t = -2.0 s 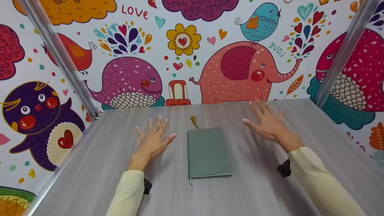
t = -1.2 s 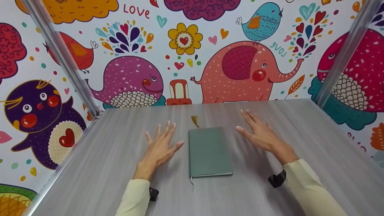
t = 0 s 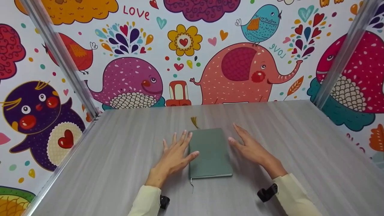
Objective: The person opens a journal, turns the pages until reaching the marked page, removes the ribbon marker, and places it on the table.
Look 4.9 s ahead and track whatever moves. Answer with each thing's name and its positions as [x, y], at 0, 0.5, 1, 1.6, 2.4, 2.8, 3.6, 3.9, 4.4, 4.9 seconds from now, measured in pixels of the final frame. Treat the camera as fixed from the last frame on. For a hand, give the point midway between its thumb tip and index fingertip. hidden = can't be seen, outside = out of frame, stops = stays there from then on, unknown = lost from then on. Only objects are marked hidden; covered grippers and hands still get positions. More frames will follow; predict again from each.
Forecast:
left hand: [195, 146] [202, 150] [208, 154] [212, 162] [210, 169] [210, 170] [210, 170] [214, 169] [216, 167] [218, 166]
right hand: [231, 134] [229, 137] [227, 139] [226, 143] [225, 154] [225, 154] [225, 152] [226, 151] [226, 147] [225, 145]

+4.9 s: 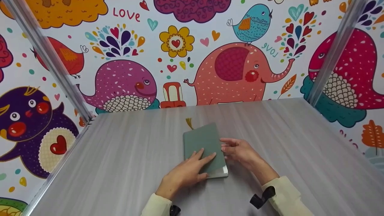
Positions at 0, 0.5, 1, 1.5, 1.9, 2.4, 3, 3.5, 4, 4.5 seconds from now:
green journal with white pages: [205, 152] [204, 152] [204, 151] [203, 151] [203, 152] [201, 153] [199, 153] [195, 153] [191, 153] [186, 154]
left hand: [213, 167] [212, 166] [213, 164] [211, 162] [210, 161] [197, 157] [184, 155] [173, 158] [172, 165] [177, 169]
right hand: [221, 146] [219, 145] [218, 151] [215, 159] [215, 162] [214, 165] stops

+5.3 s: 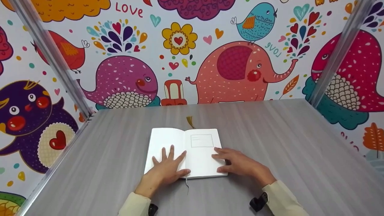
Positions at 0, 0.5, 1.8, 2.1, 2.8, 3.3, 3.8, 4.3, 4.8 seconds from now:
right hand: [214, 165] [214, 166] [216, 169] [216, 168] [216, 170] [215, 168] [216, 167] [217, 161] [216, 157]

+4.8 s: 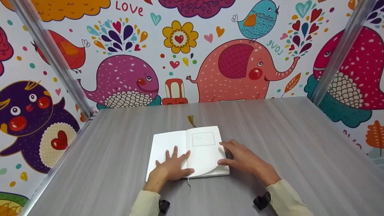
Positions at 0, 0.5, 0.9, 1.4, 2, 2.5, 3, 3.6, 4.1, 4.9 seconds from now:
right hand: [218, 157] [217, 159] [219, 152] [222, 151] [221, 152] [222, 151] [222, 149] [220, 147] [217, 145] [207, 143]

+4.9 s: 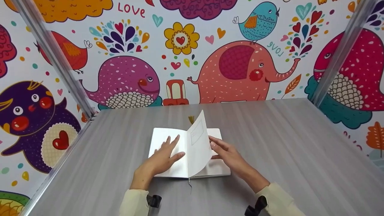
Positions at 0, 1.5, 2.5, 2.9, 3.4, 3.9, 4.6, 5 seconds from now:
left hand: [182, 148] [164, 135] [164, 141] [166, 146] [166, 152] [166, 156] [170, 160] [179, 160]
right hand: [208, 143] [183, 166] [181, 176] [182, 177] [182, 180] stops

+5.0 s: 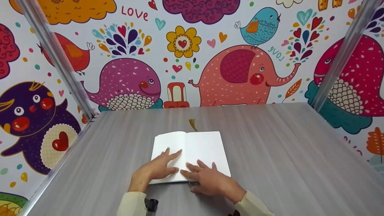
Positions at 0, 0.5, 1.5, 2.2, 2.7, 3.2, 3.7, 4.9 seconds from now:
right hand: [185, 184] [190, 184] [209, 180] [210, 179] [215, 177] stops

